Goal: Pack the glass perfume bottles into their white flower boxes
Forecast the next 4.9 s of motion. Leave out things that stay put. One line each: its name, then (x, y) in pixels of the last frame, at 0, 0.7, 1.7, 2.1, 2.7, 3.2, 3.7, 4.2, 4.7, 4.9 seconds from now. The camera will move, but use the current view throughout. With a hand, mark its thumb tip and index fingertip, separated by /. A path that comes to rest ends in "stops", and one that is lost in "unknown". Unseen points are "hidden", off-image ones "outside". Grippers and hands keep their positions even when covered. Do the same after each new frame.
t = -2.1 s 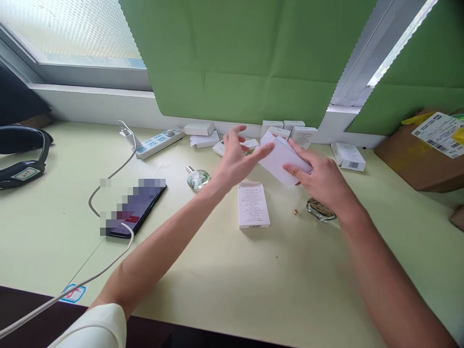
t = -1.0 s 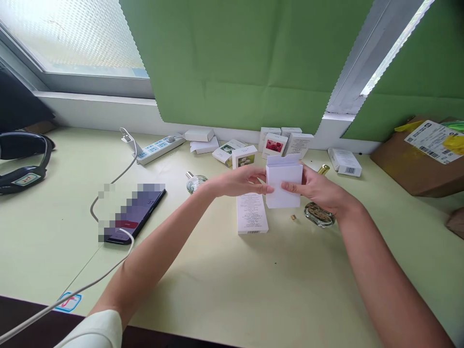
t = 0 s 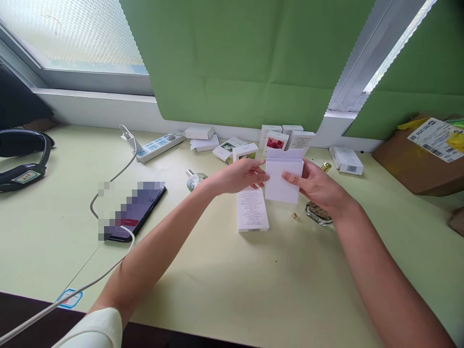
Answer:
plain white cardboard box liner: (283, 178) (294, 159) (302, 140) (300, 144) (300, 151) (287, 160) (280, 164) (278, 169) (277, 173) (276, 175)
white flower box with printed text back: (252, 210) (258, 202) (267, 191) stops
left hand: (272, 177)/(273, 178) (257, 196)/(251, 187) (255, 182)/(282, 181) (259, 183)/(284, 177) (262, 179)/(262, 179) (261, 183)/(265, 169) (261, 182)/(268, 170) (262, 181)/(265, 177) (263, 180)/(257, 168) (263, 178)/(258, 171)
right hand: (286, 173)/(280, 159) (303, 155)/(300, 145) (312, 148)/(308, 132) (312, 150)/(308, 132) (309, 157)/(311, 131) (290, 169)/(290, 151) (282, 171)/(278, 158) (279, 178)/(277, 167) (285, 166)/(281, 163) (283, 167)/(283, 172)

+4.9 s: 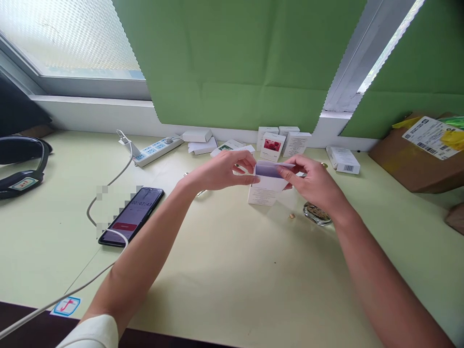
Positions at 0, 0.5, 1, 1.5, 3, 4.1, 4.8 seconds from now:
left hand: (259, 180)/(254, 173) (258, 181)/(258, 168) (257, 181)/(262, 174) (259, 181)/(262, 175) (263, 181)/(263, 188) (259, 174)/(261, 174) (257, 175)/(261, 180)
right hand: (278, 168)/(279, 173) (274, 176)/(284, 172) (270, 177)/(274, 173) (270, 179)/(270, 175) (267, 201)/(265, 193) (264, 193)/(259, 184) (262, 193)/(260, 184)

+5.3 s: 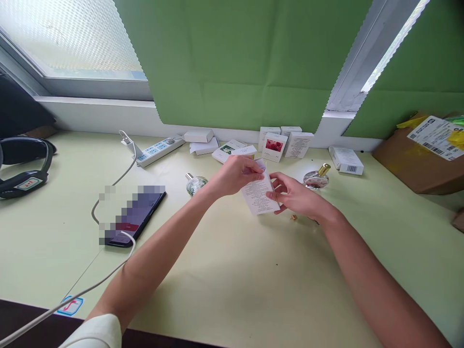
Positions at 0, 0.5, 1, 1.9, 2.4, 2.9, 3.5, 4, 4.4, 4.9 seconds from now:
white flower box with printed text back: (260, 193) (260, 193) (260, 193) (260, 189) (260, 189) (264, 189) (267, 182) (266, 182) (267, 182) (273, 188)
pinkish glass perfume bottle with gold cap: (316, 178) (316, 178) (316, 178) (316, 178) (316, 178) (316, 178) (316, 177) (315, 178) (327, 161) (293, 160)
left hand: (263, 176)/(265, 179) (263, 177)/(263, 179) (261, 176)/(264, 180) (261, 176)/(264, 178) (261, 175)/(265, 180) (264, 183)/(269, 189) (264, 175)/(273, 173) (264, 175)/(270, 173) (260, 173)/(273, 160) (265, 180)/(279, 153)
right hand: (266, 192)/(264, 184) (266, 193)/(264, 184) (265, 193)/(264, 185) (267, 191)/(265, 181) (268, 191)/(265, 180) (323, 165)/(323, 157) (313, 180)/(316, 173) (315, 178)/(316, 167) (327, 164)/(338, 141) (297, 165)/(310, 143)

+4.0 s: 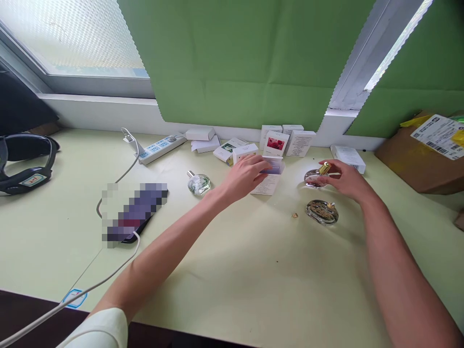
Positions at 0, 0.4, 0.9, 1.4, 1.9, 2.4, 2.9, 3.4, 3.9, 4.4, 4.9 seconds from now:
white flower box with printed text back: (268, 180) (268, 180) (275, 186) (276, 186) (276, 186) (277, 184) (276, 183) stops
pinkish glass perfume bottle with gold cap: (317, 177) (329, 160) (295, 158) (283, 166) (283, 167) (284, 166) (284, 166) (283, 167) (283, 166) (280, 165) (277, 163)
left hand: (265, 173)/(272, 171) (262, 171)/(275, 158) (267, 179)/(281, 151) (270, 179)/(284, 149) (272, 179)/(284, 154) (268, 181)/(283, 158) (272, 180)/(284, 159) (272, 180)/(285, 160) (276, 175)/(281, 164) (276, 174)/(279, 163) (274, 170)/(276, 160)
right hand: (316, 177)/(318, 166) (329, 162)/(340, 140) (300, 163)/(312, 141) (286, 170)/(292, 153) (282, 173)/(287, 156) (287, 170)/(290, 154) (290, 169)/(291, 155) (287, 171)/(287, 158) (280, 173)/(282, 159) (277, 171)/(276, 156) (287, 161)/(287, 152)

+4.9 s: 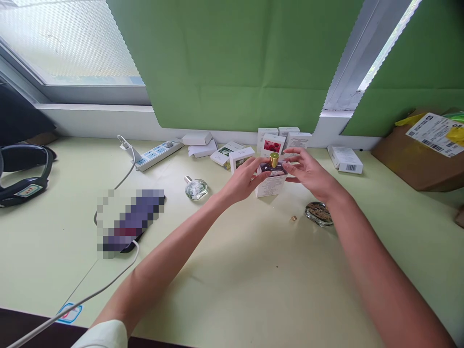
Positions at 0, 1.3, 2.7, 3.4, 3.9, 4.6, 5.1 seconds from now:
pinkish glass perfume bottle with gold cap: (273, 166) (270, 166) (269, 169) (266, 173) stops
left hand: (270, 173)/(272, 163) (270, 168)/(271, 164) (269, 173)/(271, 165) (265, 165)/(270, 160) (268, 166)/(272, 162) (267, 168)/(272, 161) (265, 170)/(269, 167)
right hand: (283, 164)/(283, 154) (277, 168)/(280, 159) (274, 172)/(276, 160) (277, 171)/(274, 161) (277, 172)/(271, 162) (285, 164)/(278, 159) (282, 166)/(276, 161)

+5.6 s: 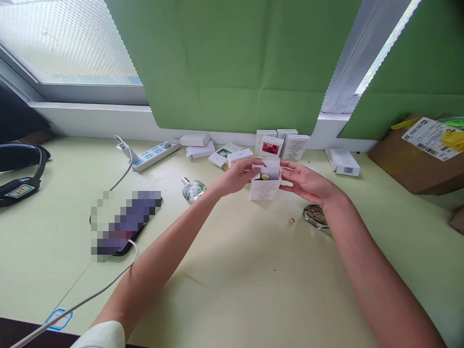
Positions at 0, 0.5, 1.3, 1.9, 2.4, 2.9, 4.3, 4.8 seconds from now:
left hand: (262, 169)/(265, 169) (263, 171)/(264, 170) (260, 181)/(264, 181) (258, 179)/(264, 176) (259, 181)/(264, 182) (264, 176)/(269, 170) (258, 186)/(277, 173) (266, 200)/(278, 172)
right hand: (280, 171)/(274, 164) (275, 176)/(272, 164) (276, 169)/(266, 166) (272, 178)/(265, 174) (272, 176)/(266, 172) (270, 176)/(269, 168) (356, 164)/(359, 164) (329, 167)/(352, 160)

